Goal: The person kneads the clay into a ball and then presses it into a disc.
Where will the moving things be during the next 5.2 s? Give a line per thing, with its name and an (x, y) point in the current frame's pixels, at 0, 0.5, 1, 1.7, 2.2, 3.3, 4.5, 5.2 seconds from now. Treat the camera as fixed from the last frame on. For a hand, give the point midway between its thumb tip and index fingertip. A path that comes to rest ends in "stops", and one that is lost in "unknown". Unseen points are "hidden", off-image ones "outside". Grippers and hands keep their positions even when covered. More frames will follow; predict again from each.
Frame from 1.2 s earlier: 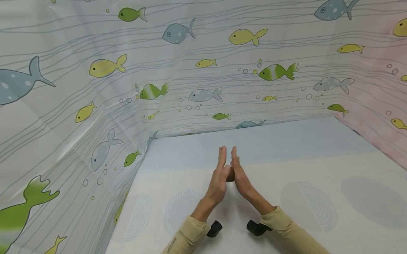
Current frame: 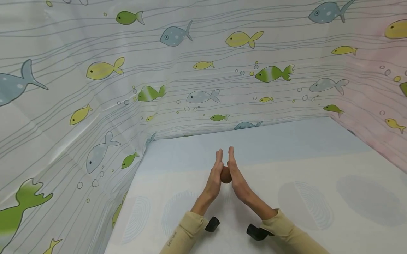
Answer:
left hand: (218, 156) (222, 162) (221, 161) (212, 150) (214, 152) (222, 159) (214, 149) (216, 158)
right hand: (228, 155) (231, 149) (230, 153) (222, 170) (225, 159) (231, 148) (225, 166) (228, 149)

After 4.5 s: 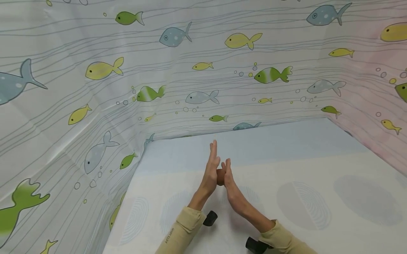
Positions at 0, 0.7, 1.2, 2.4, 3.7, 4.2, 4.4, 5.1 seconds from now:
brown clay ball: (221, 177) (224, 173) (227, 171) (221, 170) (226, 169) (219, 170) (218, 171) (226, 172)
left hand: (213, 149) (215, 158) (218, 159) (212, 147) (217, 154) (210, 145) (209, 145) (218, 157)
right hand: (224, 166) (227, 149) (229, 146) (224, 155) (229, 147) (221, 158) (221, 158) (227, 151)

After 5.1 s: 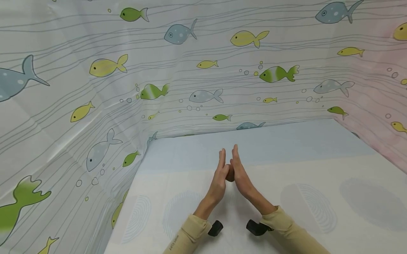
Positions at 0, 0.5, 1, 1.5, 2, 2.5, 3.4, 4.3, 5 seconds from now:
brown clay ball: (230, 173) (233, 173) (230, 174) (225, 176) (228, 177) (233, 178) (228, 179) (228, 182) (233, 180)
left hand: (222, 157) (225, 161) (223, 155) (218, 151) (220, 160) (226, 166) (222, 156) (221, 163) (226, 167)
right hand: (231, 151) (234, 149) (233, 155) (228, 163) (230, 157) (235, 151) (230, 165) (229, 160) (233, 157)

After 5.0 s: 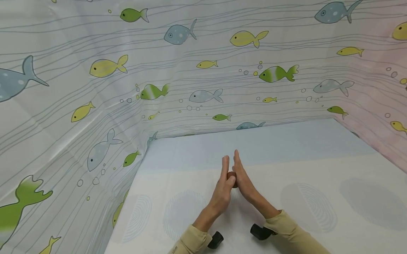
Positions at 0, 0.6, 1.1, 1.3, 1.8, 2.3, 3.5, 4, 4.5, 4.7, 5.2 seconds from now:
left hand: (226, 167) (220, 155) (218, 157) (219, 161) (224, 165) (226, 167) (218, 152) (220, 156) (222, 161) (224, 164) (231, 167)
right hand: (232, 156) (227, 167) (228, 166) (229, 162) (234, 154) (235, 153) (227, 167) (229, 162) (231, 155) (234, 152) (240, 150)

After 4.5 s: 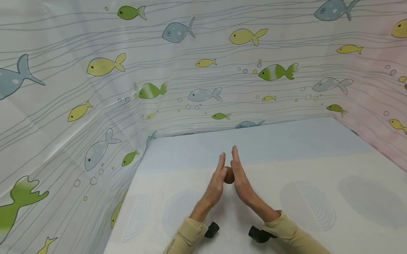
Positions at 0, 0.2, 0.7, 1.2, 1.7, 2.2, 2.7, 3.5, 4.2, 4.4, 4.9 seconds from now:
left hand: (221, 161) (224, 163) (230, 166) (228, 159) (220, 153) (218, 157) (223, 163) (229, 166) (221, 152) (218, 152) (218, 157)
right hand: (231, 154) (233, 151) (239, 149) (234, 158) (228, 163) (229, 161) (232, 154) (236, 151) (229, 166) (229, 167) (230, 158)

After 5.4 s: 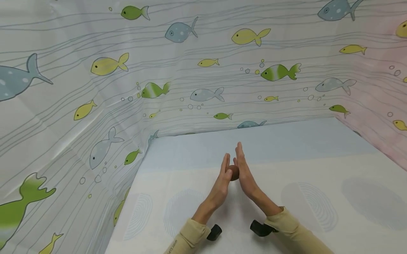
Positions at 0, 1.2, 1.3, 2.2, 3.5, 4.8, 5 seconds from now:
left hand: (225, 162) (226, 156) (226, 155) (221, 154) (231, 168) (219, 156) (221, 159)

